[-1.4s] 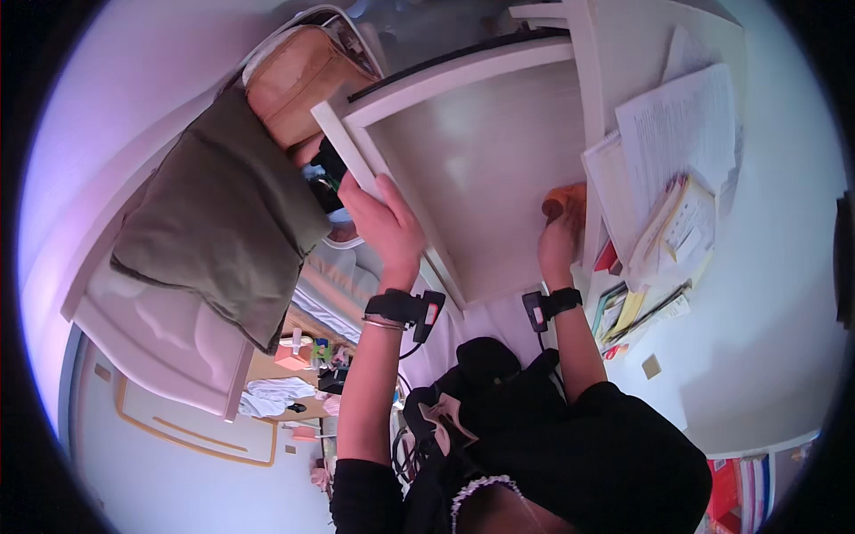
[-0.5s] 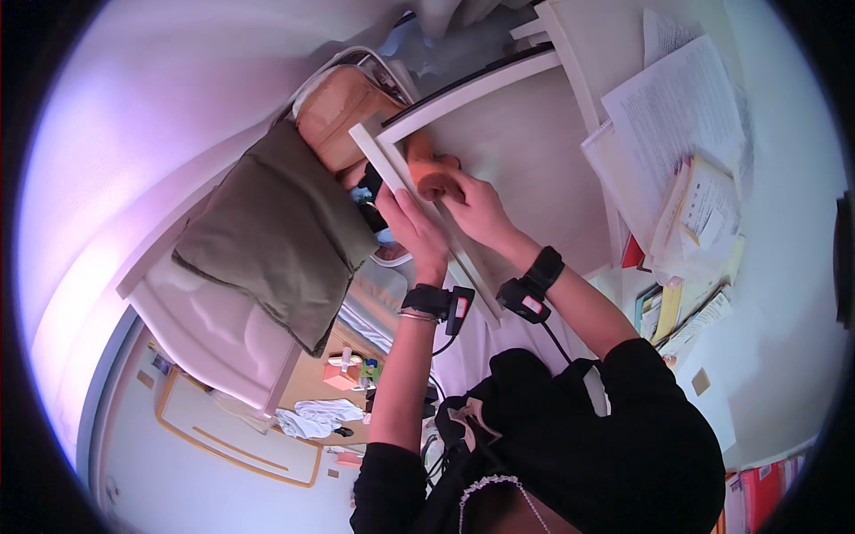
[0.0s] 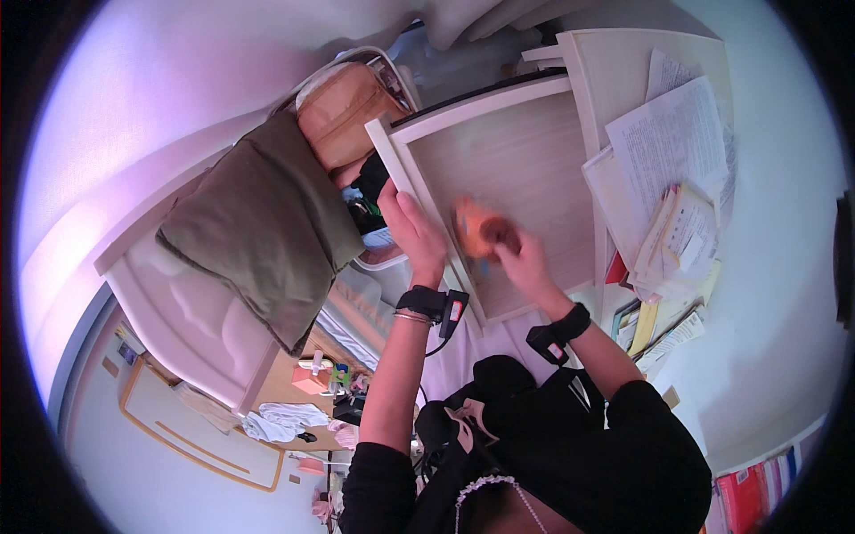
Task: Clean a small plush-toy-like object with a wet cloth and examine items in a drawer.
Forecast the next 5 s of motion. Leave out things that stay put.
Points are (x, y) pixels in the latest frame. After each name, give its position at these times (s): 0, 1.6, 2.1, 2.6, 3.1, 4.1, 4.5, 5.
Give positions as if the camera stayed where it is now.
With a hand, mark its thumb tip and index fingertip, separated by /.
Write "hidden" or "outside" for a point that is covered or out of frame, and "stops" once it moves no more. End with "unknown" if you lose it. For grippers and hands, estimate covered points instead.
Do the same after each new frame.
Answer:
orange plush pouch with blue eyes: (482, 231) (502, 314) (534, 290) (559, 321) (564, 385) (465, 441) (458, 462) (457, 468)
white desk drawer: (504, 194) (506, 205) (502, 198) (504, 198) (535, 194) (585, 221) stops
left hand: (401, 196)/(397, 180) (434, 212)/(404, 200) (432, 202)/(400, 195) (442, 267)/(433, 269) (482, 253)/(495, 246) (599, 247)/(593, 241) (625, 367)/(627, 343) (595, 438)/(601, 428)
right hand: (494, 247)/(493, 225) (500, 340)/(492, 326) (531, 315)/(533, 297) (567, 348)/(571, 322) (563, 398)/(569, 383) (455, 450)/(458, 442) (447, 468)/(453, 463) (447, 476)/(451, 466)

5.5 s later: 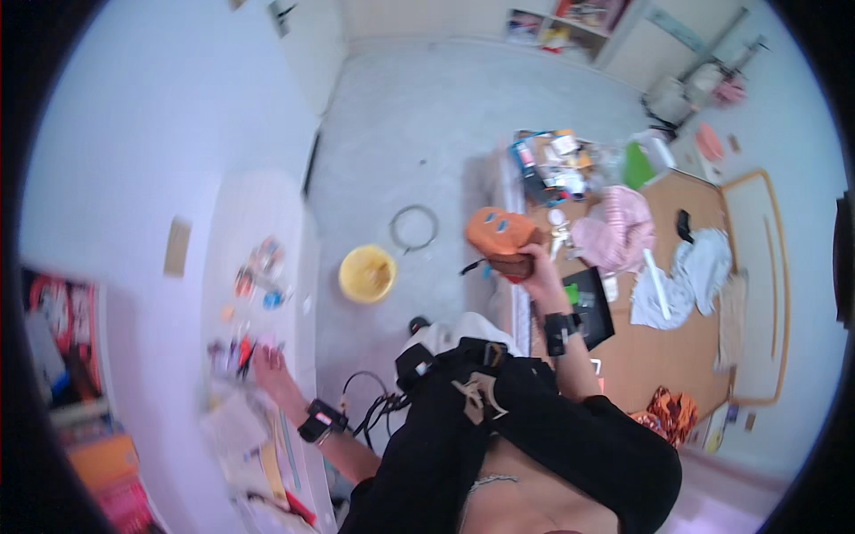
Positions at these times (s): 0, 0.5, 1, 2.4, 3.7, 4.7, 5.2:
orange plush pouch with blue eyes: (502, 240) (534, 166) (519, 92) (563, 42) (682, 96) (724, 141) (717, 152)
left hand: (261, 351)/(259, 343) (348, 143)/(350, 144) (346, 70)/(347, 75) outside (646, 27)/(644, 26) (712, 95)/(711, 93) (715, 124)/(715, 124)
right hand: (525, 252)/(516, 241) (544, 173)/(535, 167) (533, 95)/(525, 96) (565, 44)/(567, 48) (688, 99)/(687, 102) (730, 143)/(725, 144) (718, 151)/(717, 156)

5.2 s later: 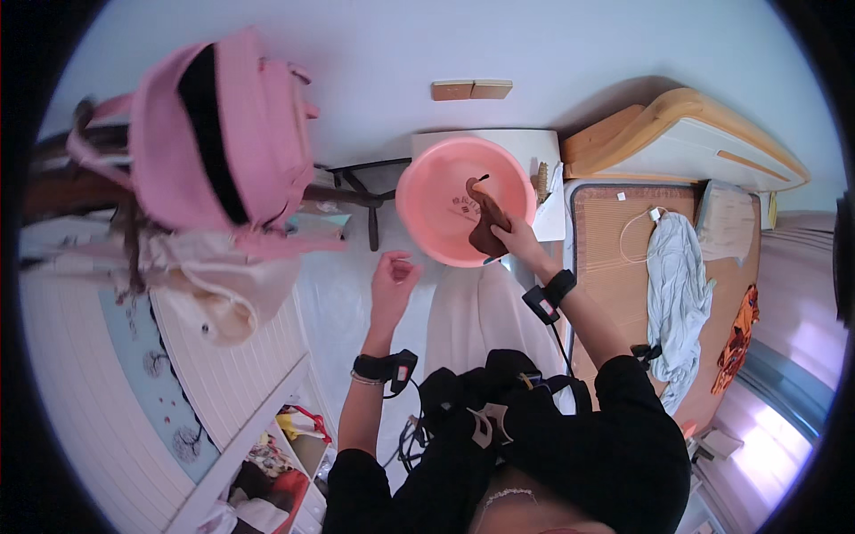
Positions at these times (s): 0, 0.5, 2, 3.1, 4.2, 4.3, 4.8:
orange plush pouch with blue eyes: (488, 220) (477, 199) (471, 225) (474, 224) (469, 207) (468, 207) (473, 219)
left hand: (418, 269)/(408, 256) (443, 245)/(433, 236) (468, 233)/(452, 215) (475, 239)/(467, 210) (474, 220)/(462, 193) (472, 220)/(460, 190) (466, 223)/(468, 198)
right hand: (494, 227)/(497, 216) (480, 241)/(479, 216) (489, 235)/(486, 214) (486, 223)/(489, 212) (464, 229)/(470, 193) (467, 228)/(472, 198) (469, 234)/(467, 212)

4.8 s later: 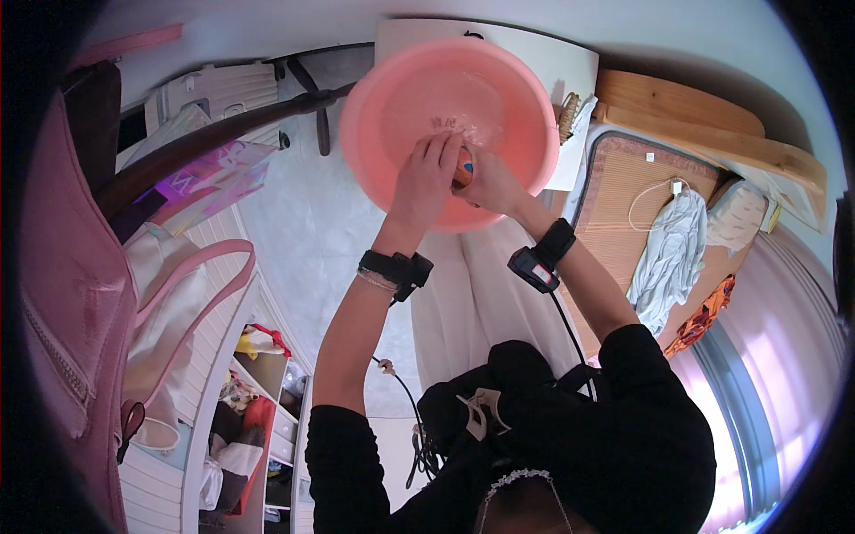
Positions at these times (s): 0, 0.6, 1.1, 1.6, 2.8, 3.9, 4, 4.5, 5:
orange plush pouch with blue eyes: (462, 168) (455, 169) (470, 185) (468, 192) (481, 182) (463, 184) (464, 184) (483, 164) (468, 206)
left hand: (450, 172)/(459, 138) (449, 183)/(444, 155) (441, 175)/(449, 151) (452, 174)/(469, 152) (457, 190)/(462, 147) (458, 192)/(457, 181) (460, 200)/(462, 182) (459, 208)/(461, 148) (455, 196)/(462, 171)
right hand: (452, 191)/(452, 152) (456, 179)/(458, 155) (496, 140)/(483, 130) (466, 216)/(449, 195) (465, 198)/(464, 189) (464, 191)/(460, 171) (467, 194)/(461, 172) (482, 184)/(487, 184) (465, 240)/(479, 233)

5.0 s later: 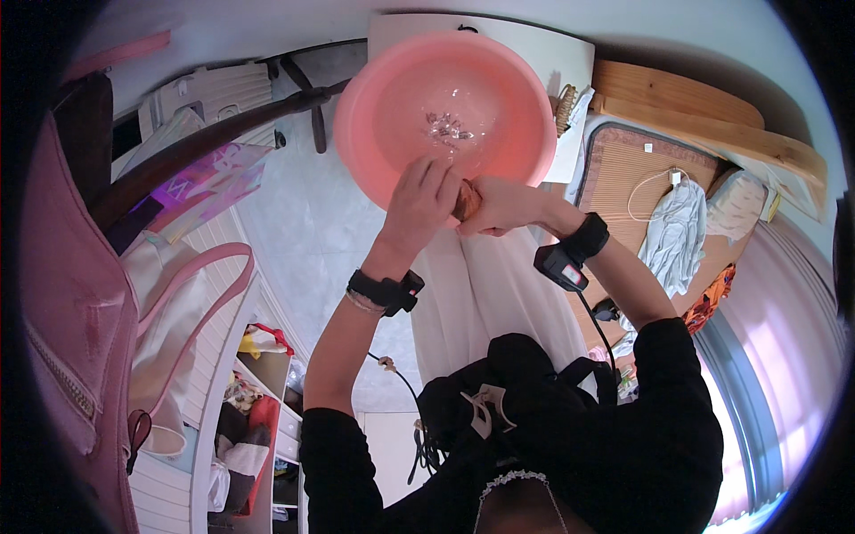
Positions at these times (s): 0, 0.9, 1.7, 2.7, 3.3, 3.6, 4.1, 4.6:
orange plush pouch with blue eyes: (465, 200) (454, 189) (486, 179) (293, 333) (298, 444) (343, 465) (374, 476) (392, 475)
left hand: (451, 190)/(458, 165) (436, 191)/(439, 189) (471, 232)/(466, 173) (368, 461)/(361, 453) (446, 465)/(445, 462) (456, 477)/(454, 473) (470, 468)/(470, 465) (483, 470)/(487, 468)
right hand: (463, 234)/(477, 227) (458, 194)/(459, 186) (483, 204)/(483, 171) (315, 336)/(284, 326) (295, 449)/(295, 442) (349, 468)/(345, 463) (377, 480)/(371, 477) (397, 477)/(393, 474)

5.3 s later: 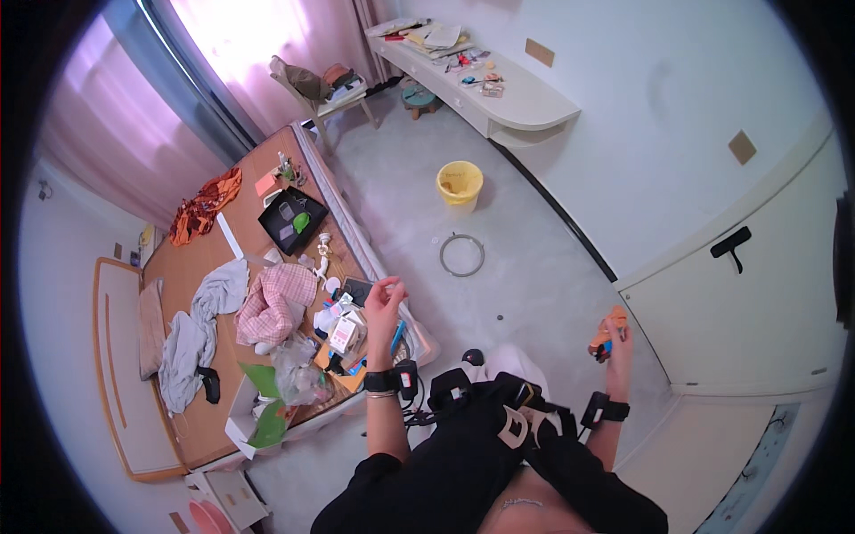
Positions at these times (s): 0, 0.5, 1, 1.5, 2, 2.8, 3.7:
orange plush pouch with blue eyes: (608, 334) (540, 220) (397, 284) (415, 468) outside (268, 530) outside
left hand: (402, 291)/(396, 281) (391, 255)/(386, 246) (405, 306)/(378, 292) (424, 478)/(408, 486) outside outside outside
right hand: (609, 322)/(612, 320) (534, 213)/(537, 213) (407, 288)/(387, 276) (409, 449)/(396, 446) outside (261, 529)/(269, 525) outside

